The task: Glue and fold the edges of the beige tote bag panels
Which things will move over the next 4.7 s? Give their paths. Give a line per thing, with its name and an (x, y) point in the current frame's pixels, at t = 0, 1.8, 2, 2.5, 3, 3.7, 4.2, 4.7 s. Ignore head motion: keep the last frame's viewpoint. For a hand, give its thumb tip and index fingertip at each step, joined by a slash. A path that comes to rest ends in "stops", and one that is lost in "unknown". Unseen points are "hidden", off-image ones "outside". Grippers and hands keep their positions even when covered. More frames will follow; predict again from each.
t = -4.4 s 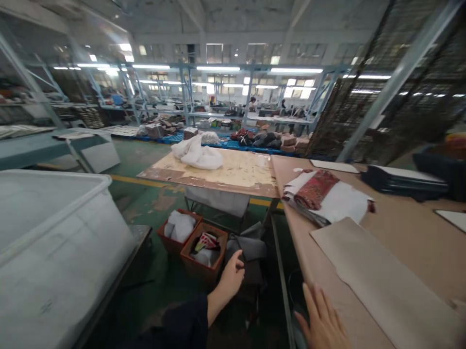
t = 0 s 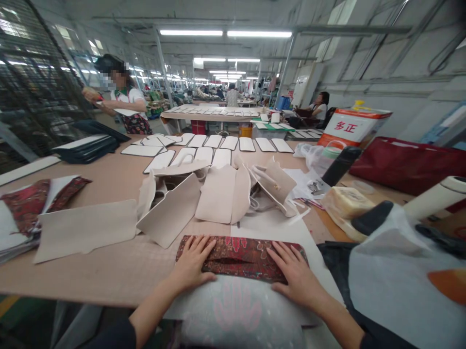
stack of red floral fabric panels with white backing: (240, 286) (235, 245) (234, 255) (229, 284) (229, 289) (227, 280) (229, 280) (231, 278)
large off-white sheet: (288, 238) (311, 212) (321, 212) (329, 215) stops
left hand: (213, 282)/(215, 243) (224, 232)/(220, 241) (227, 231)/(220, 239) (204, 281)/(206, 241) (195, 284)/(199, 244) (192, 228)/(187, 213) (201, 227)/(204, 222) (225, 240)/(229, 233)
right hand: (277, 287)/(267, 251) (319, 169)/(323, 170) (307, 168)/(306, 164) (268, 287)/(260, 252) (278, 267)/(258, 251) (264, 257)/(258, 240) (266, 234)/(259, 227) (238, 239)/(230, 229)

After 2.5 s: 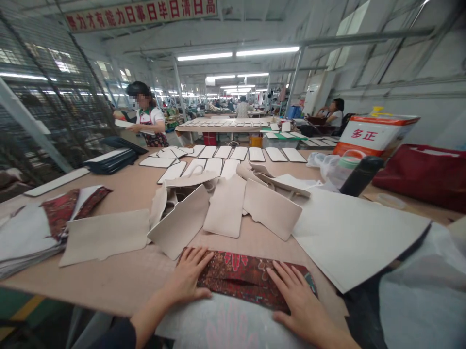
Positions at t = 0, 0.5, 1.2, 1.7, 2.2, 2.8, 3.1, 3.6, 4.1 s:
left hand: (210, 298)/(213, 255) (201, 301)/(207, 257) (200, 240)/(196, 224) (209, 239)/(212, 234) (233, 254)/(237, 247) (221, 245)/(220, 240) (221, 248)/(223, 238) (214, 279)/(219, 265) (209, 277)/(217, 268)
right hand: (280, 314)/(270, 272) (291, 291)/(268, 271) (275, 278)/(268, 258) (277, 252)/(270, 242) (247, 255)/(238, 243) (259, 245)/(253, 237) (256, 250)/(255, 241) (271, 285)/(258, 270) (275, 295)/(260, 278)

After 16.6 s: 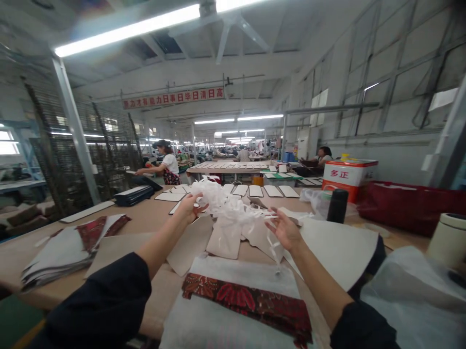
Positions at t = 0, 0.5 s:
left hand: (204, 193)/(200, 193) (206, 186)/(203, 181)
right hand: (278, 212)/(275, 209) (287, 224)/(290, 222)

